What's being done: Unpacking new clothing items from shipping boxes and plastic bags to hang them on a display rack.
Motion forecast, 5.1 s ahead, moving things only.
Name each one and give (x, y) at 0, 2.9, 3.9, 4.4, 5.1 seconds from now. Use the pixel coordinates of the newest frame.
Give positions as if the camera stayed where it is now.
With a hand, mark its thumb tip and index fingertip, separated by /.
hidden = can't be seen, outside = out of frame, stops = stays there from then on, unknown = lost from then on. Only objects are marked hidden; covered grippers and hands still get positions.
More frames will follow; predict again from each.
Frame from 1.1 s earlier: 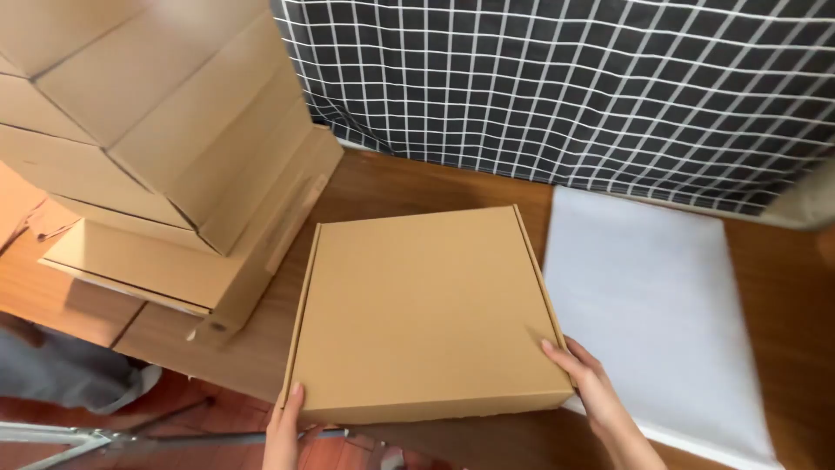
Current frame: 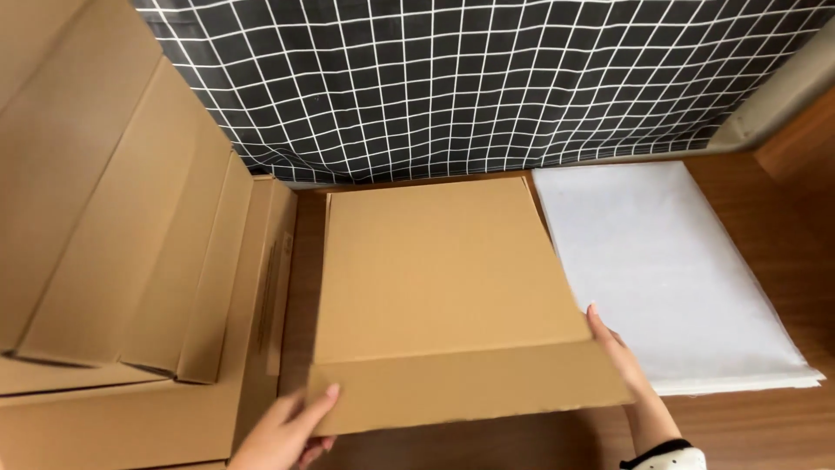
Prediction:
brown cardboard mailer box: (444, 300) (419, 258) stops
clear plastic zip bag: hidden (771, 304) (659, 238) (682, 243) (683, 260)
dark gray jeans: hidden (757, 290) (653, 220) (643, 224) (643, 224)
left hand: (341, 389)/(341, 394) (699, 350)/(630, 321) (625, 251)/(585, 243) (629, 314)/(611, 302) (615, 361)/(617, 386)

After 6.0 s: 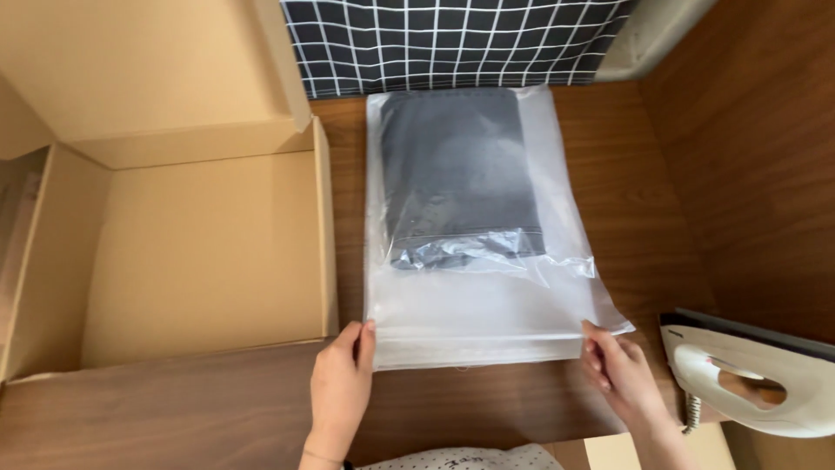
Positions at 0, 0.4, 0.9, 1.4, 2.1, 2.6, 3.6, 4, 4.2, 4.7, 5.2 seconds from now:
clear plastic zip bag: (476, 222) (473, 225) (474, 221) (479, 222) (472, 234) (461, 237) (461, 216) (464, 220) (460, 225) (461, 175) (461, 175)
dark gray jeans: (459, 176) (459, 176) (459, 176) (459, 176) (461, 180) (459, 193) (506, 444) outside outside (602, 298) (484, 250)
left hand: (369, 330)/(366, 355) (372, 330)/(357, 339) (486, 323)/(482, 334) (505, 343)/(500, 348) (444, 110)/(440, 87) (438, 101)/(441, 94) (486, 193)/(475, 148) (507, 271)/(498, 208) (504, 273)/(496, 211) (428, 245)/(476, 269) (419, 259)/(386, 246)
right hand: (585, 327)/(593, 354) (615, 326)/(628, 357) (619, 329)/(609, 363) (498, 262)/(493, 265) (463, 231)/(476, 241) (453, 239)/(467, 245) outside outside outside (724, 319)/(724, 286) (565, 229)/(578, 214)

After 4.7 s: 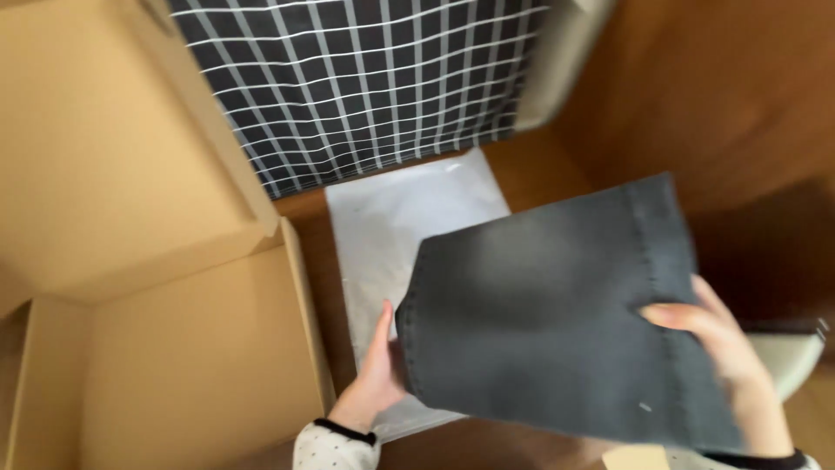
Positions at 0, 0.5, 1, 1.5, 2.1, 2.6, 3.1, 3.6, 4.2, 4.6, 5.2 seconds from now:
clear plastic zip bag: (398, 248) (398, 248) (398, 248) (398, 248) (398, 248) (398, 248) (398, 248) (430, 280) (438, 279) (445, 276) (447, 277)
dark gray jeans: (555, 320) (451, 296) stops
left hand: (394, 306)/(444, 318) (391, 320)/(361, 313) (404, 209)/(389, 186) (356, 208)/(339, 194) (341, 324)/(348, 296) (435, 438)/(421, 411) (567, 377)/(558, 379) (561, 370)/(555, 374) (527, 376)/(522, 382) (405, 420)/(401, 415) (405, 385)/(376, 370)
right hand: (652, 317)/(646, 287) (514, 264)/(524, 247) (425, 205)/(418, 177) (480, 170)/(482, 151) (524, 250)/(513, 236) (584, 366)/(571, 344) (585, 375)/(572, 360) (578, 366)/(574, 365) (580, 357)/(577, 357) (583, 356)/(580, 354) (562, 310)/(557, 295)

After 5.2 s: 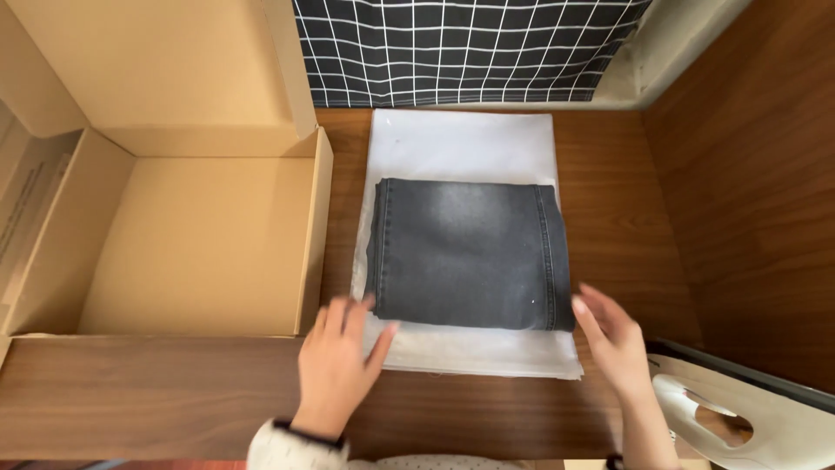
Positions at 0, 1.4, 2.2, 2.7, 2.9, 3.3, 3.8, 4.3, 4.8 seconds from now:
dark gray jeans: (467, 255) outside outside outside outside outside outside outside outside
left hand: (390, 324)/(367, 301) outside unknown
right hand: (576, 305)/(578, 289) (322, 461)/(296, 374) outside outside outside outside outside outside outside

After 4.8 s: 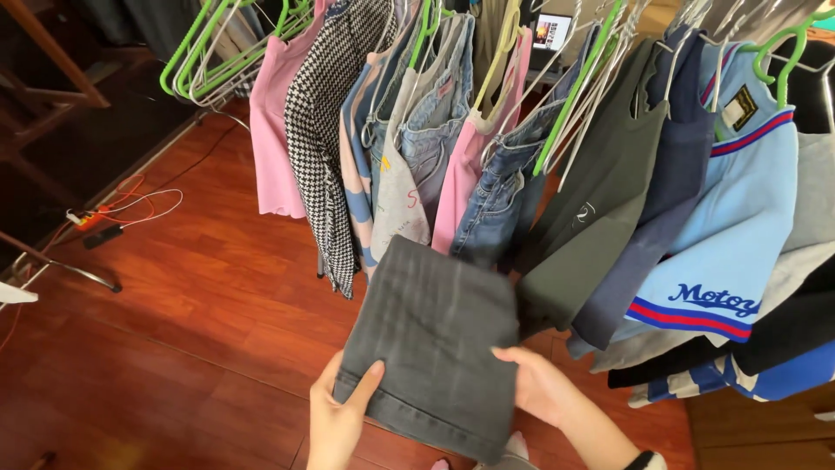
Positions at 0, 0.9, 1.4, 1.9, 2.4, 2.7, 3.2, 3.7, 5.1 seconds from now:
dark gray jeans: (433, 346) (439, 345) (393, 331) (397, 338) (404, 370) (367, 404) (287, 372) (178, 288) (91, 189)
left hand: (384, 364)/(384, 353) (373, 350)/(355, 347) (401, 339)/(398, 335) (437, 378)/(396, 338) (347, 381)/(349, 371) (183, 445)/(150, 445) (68, 435)/(18, 420) (121, 271)/(137, 262) (81, 163)/(94, 163)
right hand: (495, 352)/(478, 350) (476, 361)/(455, 350) (387, 427)/(410, 302) (422, 351)/(421, 319) (447, 331)/(438, 325) (500, 274)/(499, 267) (404, 240)/(404, 237) (225, 143)/(223, 125) (226, 53)/(230, 55)

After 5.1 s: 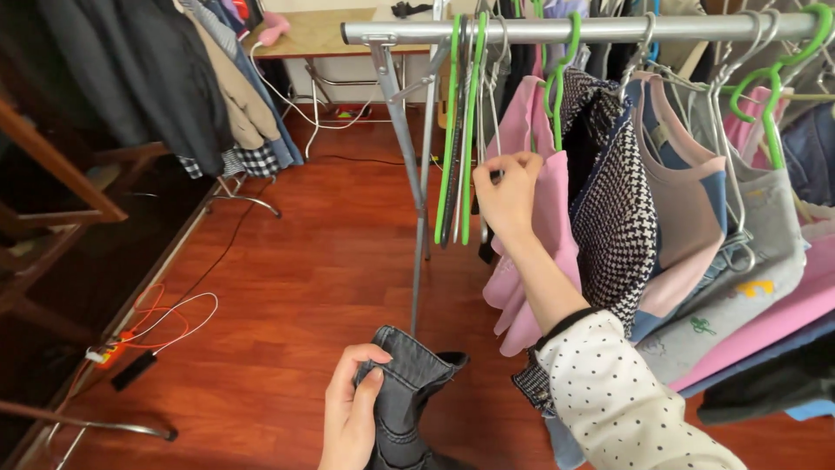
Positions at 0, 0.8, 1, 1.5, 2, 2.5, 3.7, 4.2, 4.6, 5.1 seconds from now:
dark gray jeans: (407, 411) (521, 415) (598, 437) outside outside outside outside outside outside outside
white wire hanger: (496, 144) (640, 274) (791, 383) outside outside outside outside outside outside outside
left hand: (374, 372)/(388, 366) (518, 346)/(525, 334) (588, 357)/(568, 320) (796, 418)/(751, 358) (820, 443)/(760, 387) outside outside outside outside (794, 419)/(818, 425)
right hand: (482, 172)/(481, 173) (724, 357)/(709, 344) outside outside outside outside/(669, 450) outside outside outside outside

